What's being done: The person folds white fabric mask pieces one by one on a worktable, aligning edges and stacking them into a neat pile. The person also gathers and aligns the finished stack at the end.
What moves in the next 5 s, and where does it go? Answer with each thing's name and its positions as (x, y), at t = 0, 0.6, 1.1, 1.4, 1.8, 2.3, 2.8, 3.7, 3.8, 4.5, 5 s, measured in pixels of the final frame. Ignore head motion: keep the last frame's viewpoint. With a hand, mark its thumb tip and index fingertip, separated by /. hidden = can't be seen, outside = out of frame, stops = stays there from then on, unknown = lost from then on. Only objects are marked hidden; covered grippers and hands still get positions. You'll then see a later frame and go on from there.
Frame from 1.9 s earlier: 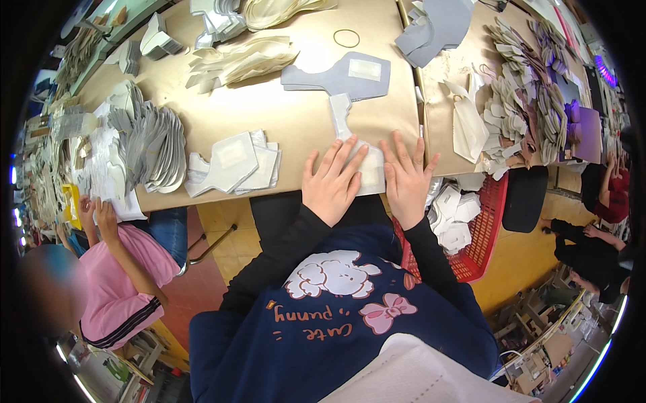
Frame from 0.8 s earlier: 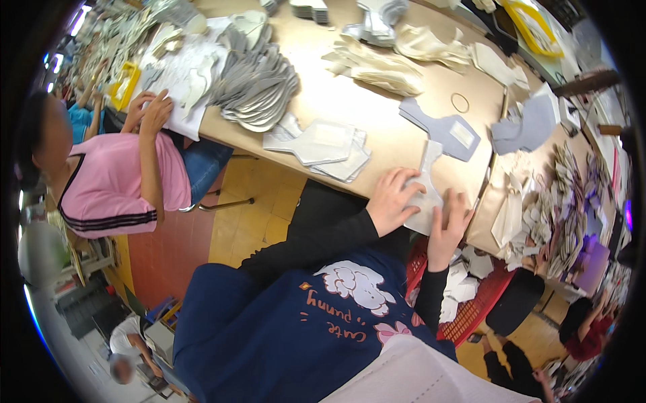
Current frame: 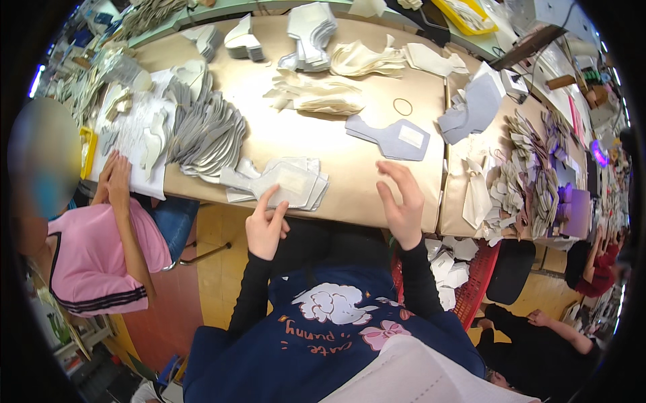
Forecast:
grey fabric piece with white lining attached: (281, 182) (334, 179) stops
grey paddle-shaped fabric piece: (395, 138) (392, 141) (384, 203) (379, 197) (379, 197) (379, 197) (379, 197) (383, 196) (394, 202) (417, 193) (417, 193)
thin white fabric lining piece: hidden hidden hidden hidden (321, 93) (329, 99) (271, 82) (420, 211) (438, 227) (376, 209) (375, 192)
left hand: (285, 203)/(279, 188) (386, 185)/(390, 169) (345, 147)/(345, 132) (341, 104)/(339, 93) (338, 112)/(327, 106) (333, 117)/(327, 110) (245, 84)/(251, 80) (366, 222)/(372, 197) (381, 233)/(387, 203) (364, 203)/(364, 205) (351, 192)/(344, 182)
right hand: (381, 182)/(384, 160) (408, 149)/(417, 144) (406, 204)/(412, 190) (408, 187)/(411, 174) (360, 120)/(358, 113) (355, 120)/(353, 115) (338, 130)/(338, 112) (427, 195)/(417, 186) (446, 204)/(438, 194) (383, 214)/(378, 208) (379, 195)/(374, 188)

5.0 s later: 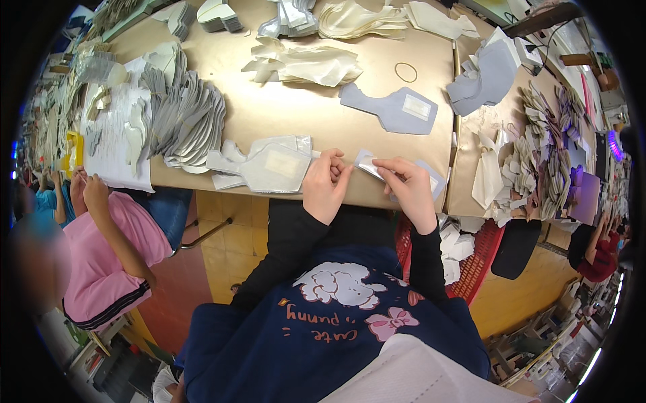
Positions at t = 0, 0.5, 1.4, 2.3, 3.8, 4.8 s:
thin white fabric lining piece: (376, 168) (374, 168) (370, 166) (399, 189) (404, 190) (410, 183)
left hand: (349, 168)/(341, 158) (350, 168)/(343, 156) (357, 156)/(346, 151) (356, 162)/(357, 155) (385, 196)/(388, 190) (395, 190)/(406, 166)
right hand: (381, 171)/(375, 164) (377, 169)/(371, 162) (375, 169)/(370, 162) (405, 209)/(400, 171) (423, 190)/(426, 169) (430, 194)/(434, 183)

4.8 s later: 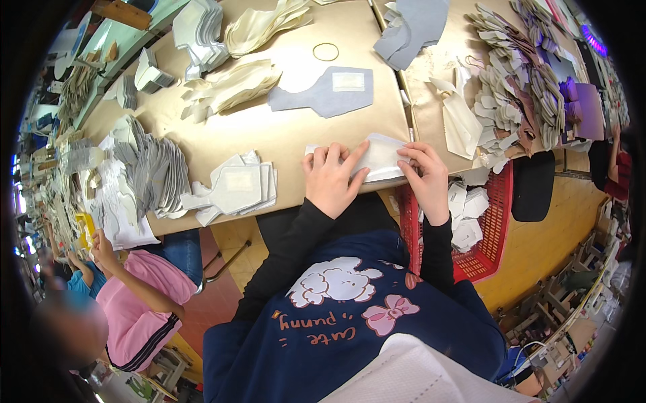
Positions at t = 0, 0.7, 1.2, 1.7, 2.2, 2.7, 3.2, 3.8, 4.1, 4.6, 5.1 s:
thin white fabric lining piece: (376, 159) (385, 159) (389, 161) (393, 163) (391, 160) (396, 159) (397, 157) (393, 157) (377, 160) (398, 158) (394, 161)
left hand: (364, 171)/(364, 143) (380, 160)/(383, 134) (383, 147)/(381, 143) (396, 157)/(392, 149) (392, 154)/(390, 145) (394, 157)/(396, 144) (392, 156)/(400, 149) (390, 148)/(395, 137) (381, 143)/(381, 137) (391, 157)/(396, 151) (388, 152)/(394, 146)
right hand: (402, 163)/(403, 150) (398, 165)/(401, 146) (396, 187)/(398, 174) (395, 192)/(399, 176) (396, 191)/(409, 174) (398, 192)/(402, 172) (401, 189)/(406, 164) (404, 185)/(407, 167) (404, 181)/(411, 158) (407, 184)/(408, 167) (406, 185)/(407, 171)

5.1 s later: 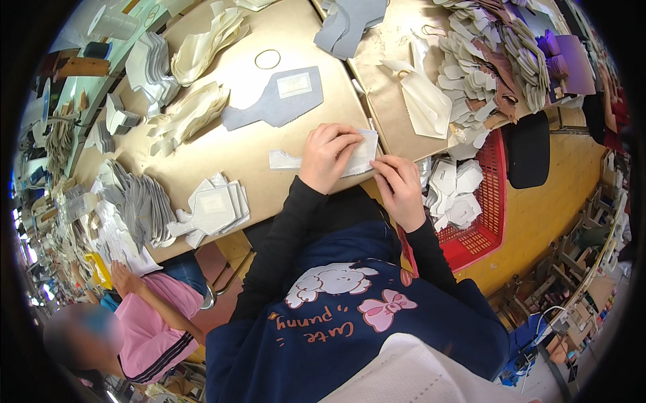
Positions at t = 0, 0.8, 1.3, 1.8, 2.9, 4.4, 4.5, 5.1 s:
grey paddle-shaped fabric piece: (360, 154) (353, 152) (352, 151) (359, 146) (353, 145) (336, 148) (334, 147) (317, 157)
thin white fabric lining piece: (360, 154) (353, 152) (352, 151) (359, 147) (352, 146) (336, 150) (333, 150) (317, 157)
left hand: (353, 146)/(357, 139) (350, 141)/(354, 134) (348, 141)/(352, 134) (352, 143)/(352, 132) (349, 146)/(346, 130) (326, 133)/(322, 122) (326, 133)/(321, 119) (346, 189)/(348, 167)
right hand: (379, 176)/(375, 162) (380, 179)/(370, 166) (379, 178)/(370, 163) (377, 179)/(368, 163) (383, 171)/(365, 150) (378, 158)/(357, 128) (376, 154)/(355, 126) (354, 170)/(336, 147)

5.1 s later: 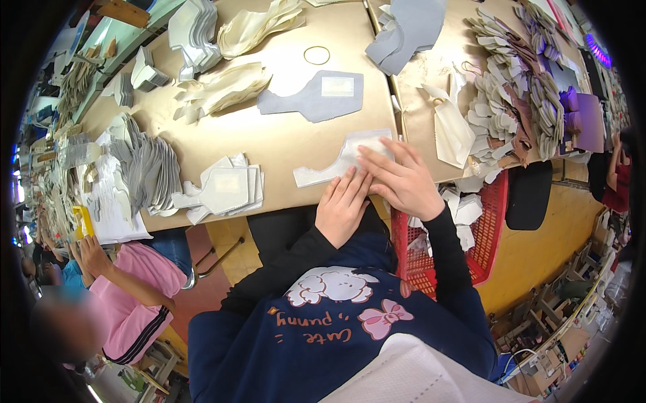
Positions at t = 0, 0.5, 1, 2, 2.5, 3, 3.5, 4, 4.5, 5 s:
grey paddle-shaped fabric piece: (351, 155) (351, 155) (351, 155) (351, 155) (360, 159) (289, 194) (228, 189) stops
thin white fabric lining piece: (351, 155) (351, 155) (351, 155) (351, 155) (360, 159) (289, 194) (228, 189) stops
grey paddle-shaped fabric piece: (321, 97) (321, 97) (321, 97) (321, 97) (321, 97) (321, 97) (321, 97) (317, 112) (261, 130) (317, 179)
thin white fabric lining piece: hidden hidden hidden hidden hidden hidden hidden hidden (209, 81) (229, 84)
left hand: (360, 198)/(367, 177) (356, 200)/(368, 175) (357, 196)/(370, 173) (383, 203)/(393, 165) (364, 199)/(362, 164) (262, 206)/(271, 197) (267, 182)/(262, 162) (339, 132)/(330, 111) (318, 132)/(313, 127) (314, 152)/(305, 139)
right hand: (375, 180)/(363, 155) (354, 137)/(334, 119) (337, 148)/(317, 107) (411, 144)/(421, 113) (505, 272)/(529, 228) unknown

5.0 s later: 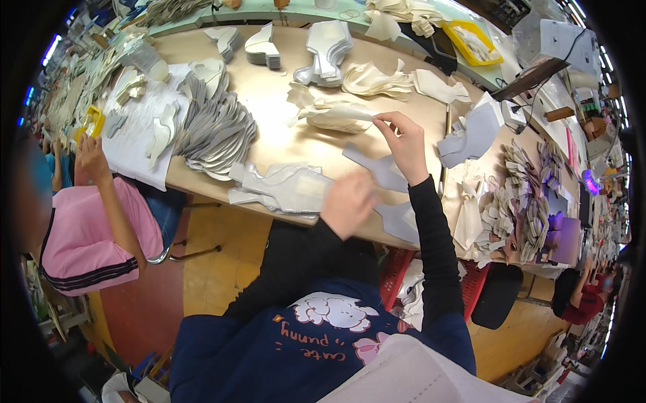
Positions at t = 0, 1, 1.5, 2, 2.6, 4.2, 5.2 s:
thin white fabric lining piece: (343, 111) (376, 230) (396, 248) (394, 227) (390, 224) (396, 223) (394, 227)
left hand: (371, 198)/(370, 185) (368, 206)/(378, 197) (376, 240)/(381, 224) (358, 223)/(364, 206) (360, 224)/(365, 209) (357, 221)/(362, 207) (362, 225)/(377, 212)
right hand: (376, 123)/(377, 118) (430, 246)/(430, 237) (408, 227)/(399, 226) (379, 203)/(381, 206) (371, 197)/(372, 205) (414, 232)/(415, 214) (415, 236)/(421, 216)

